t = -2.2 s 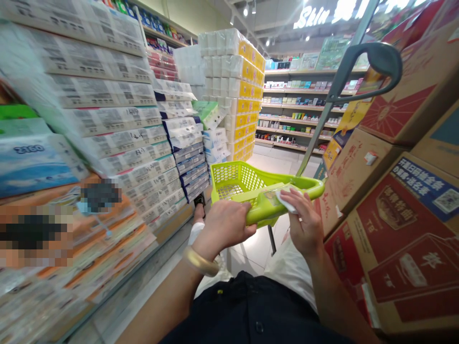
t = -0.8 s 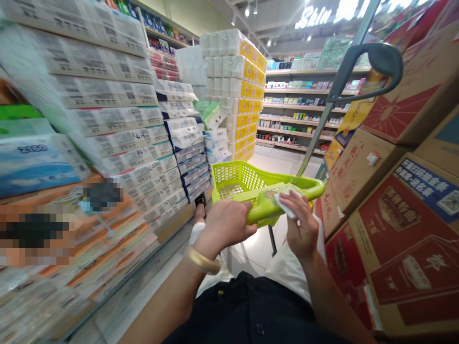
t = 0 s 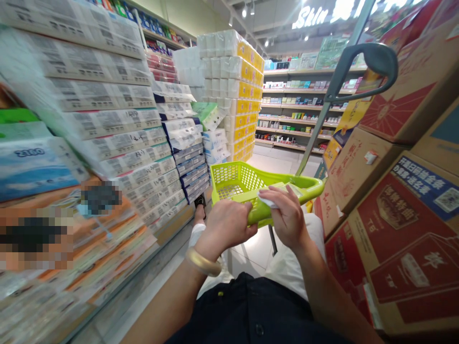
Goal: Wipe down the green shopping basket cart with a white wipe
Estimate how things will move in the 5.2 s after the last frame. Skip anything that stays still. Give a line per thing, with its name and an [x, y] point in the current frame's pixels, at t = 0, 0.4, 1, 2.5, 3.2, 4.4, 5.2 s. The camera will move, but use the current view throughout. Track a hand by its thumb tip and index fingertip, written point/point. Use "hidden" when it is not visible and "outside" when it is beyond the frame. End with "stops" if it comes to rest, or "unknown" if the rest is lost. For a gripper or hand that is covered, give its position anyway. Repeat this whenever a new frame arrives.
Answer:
green shopping basket cart: [253, 189] [253, 189] [246, 191] [225, 185] stops
white wipe: [268, 200] [279, 194] [290, 190] [246, 203] [273, 192] [270, 194] [254, 202]
left hand: [255, 224]/[246, 215] [255, 223]/[243, 216] [241, 212]/[225, 213] [243, 207]/[234, 191] [247, 209]/[237, 192] stops
right hand: [273, 205]/[259, 198] [285, 200]/[273, 194] [293, 195]/[283, 189] [254, 208]/[240, 199] [274, 197]/[263, 188] [273, 200]/[262, 191] [260, 209]/[247, 199]

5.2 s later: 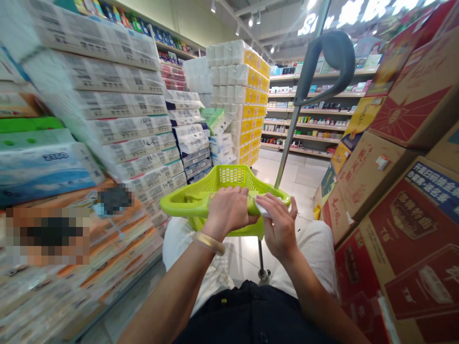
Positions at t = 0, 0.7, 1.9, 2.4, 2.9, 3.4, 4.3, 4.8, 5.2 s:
white wipe: [260, 206] [276, 206] [289, 203] [288, 203] [269, 210] [263, 212] [273, 213] [274, 217] [273, 220]
left hand: [256, 213]/[246, 198] [256, 216]/[245, 198] [248, 224]/[242, 199] [247, 223]/[242, 199] [249, 222]/[243, 200] [251, 221]/[244, 198] [249, 223]/[243, 199] [248, 225]/[241, 202] [249, 215]/[238, 202]
right hand: [266, 214]/[254, 202] [279, 213]/[269, 202] [292, 209]/[284, 203] [291, 207]/[282, 200] [270, 212]/[260, 203] [267, 213]/[257, 205] [279, 218]/[269, 211] [280, 222]/[269, 217] [281, 227]/[268, 222]

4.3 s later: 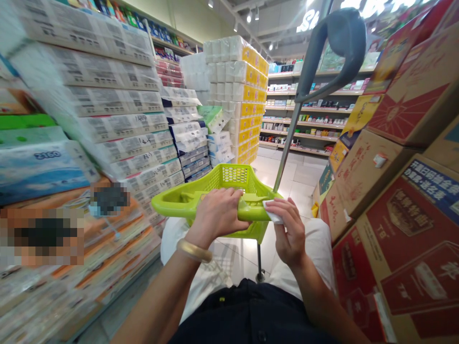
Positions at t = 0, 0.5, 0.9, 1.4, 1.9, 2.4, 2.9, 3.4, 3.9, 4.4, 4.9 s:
white wipe: [272, 212] [273, 216] [271, 219] [276, 216] [278, 214] [280, 210] [275, 208] [263, 211] [267, 218] [277, 219] [281, 214]
left hand: [247, 221]/[242, 198] [246, 224]/[239, 201] [248, 214]/[236, 201] [246, 212]/[236, 200] unknown
right hand: [277, 216]/[267, 209] [279, 221]/[268, 215] [279, 226]/[267, 221] [283, 219]/[271, 215] [284, 220]/[274, 214] [286, 217]/[276, 210] [276, 214]/[267, 204] [265, 214]/[254, 207] [274, 220]/[263, 214] [283, 225]/[274, 219] [284, 219]/[277, 214]

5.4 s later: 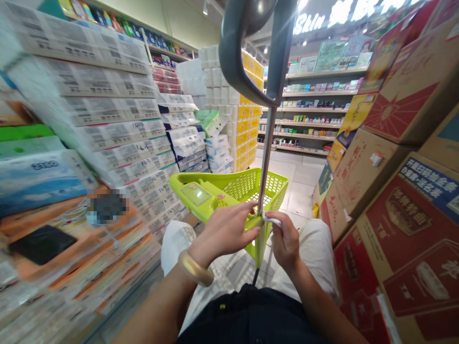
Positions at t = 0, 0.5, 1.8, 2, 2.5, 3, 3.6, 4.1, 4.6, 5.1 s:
white wipe: [272, 220] [261, 219] [254, 209] [252, 212] [252, 212] [248, 216] [248, 226] [249, 225] [251, 223] [246, 226]
left hand: [258, 228]/[257, 204] [256, 224]/[252, 213] [242, 225]/[249, 209] [240, 225]/[247, 212] [233, 229]/[240, 215] [233, 231]/[240, 217] [236, 240]/[242, 224] [239, 240]/[240, 228] unknown
right hand: [274, 223]/[266, 218] [264, 223]/[256, 218] [255, 222]/[257, 205] [258, 222]/[267, 201] [250, 231]/[246, 233] [251, 236]/[249, 212] [260, 232]/[245, 219] [258, 229]/[246, 222] [259, 229]/[245, 221] [254, 226]/[241, 223]

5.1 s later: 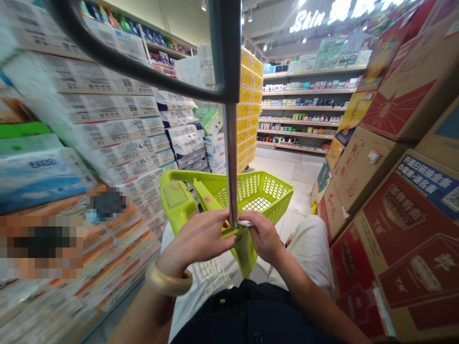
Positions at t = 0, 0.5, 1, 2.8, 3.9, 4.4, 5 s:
green shopping basket cart: [240, 198] [240, 198] [240, 199] [234, 186] [239, 170] [231, 167] [227, 167]
white wipe: [245, 223] [248, 224] [261, 227] [241, 193] [232, 166] [223, 165] [228, 172]
left hand: [233, 237]/[235, 227] [234, 236]/[235, 228] [233, 236]/[233, 230] [223, 204]/[220, 206] [216, 184]/[212, 190] [217, 183]/[211, 188] [214, 183]/[205, 191]
right hand: [253, 223]/[240, 220] [255, 229]/[244, 222] [259, 233]/[255, 231] [244, 202]/[233, 196] [224, 186]/[218, 178] [226, 184]/[219, 177] [234, 189]/[224, 178]

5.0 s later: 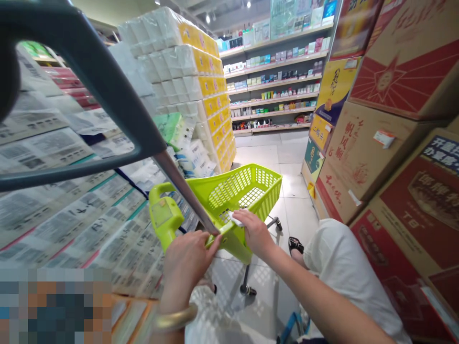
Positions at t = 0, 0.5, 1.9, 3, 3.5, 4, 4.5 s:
green shopping basket cart: [226, 201] [243, 222] [270, 246] [274, 249] stops
white wipe: [235, 220] [240, 242] [257, 267] [276, 255] [267, 269] [271, 265] [281, 258]
left hand: [219, 235]/[209, 246] [223, 268]/[216, 270] [235, 299]/[226, 298] [272, 297]/[266, 282] stops
right hand: [243, 225]/[227, 217] [252, 247]/[234, 240] [273, 270]/[252, 264] [284, 262]/[267, 256] [281, 271]/[262, 264] [283, 268]/[263, 262] [290, 264]/[271, 258]

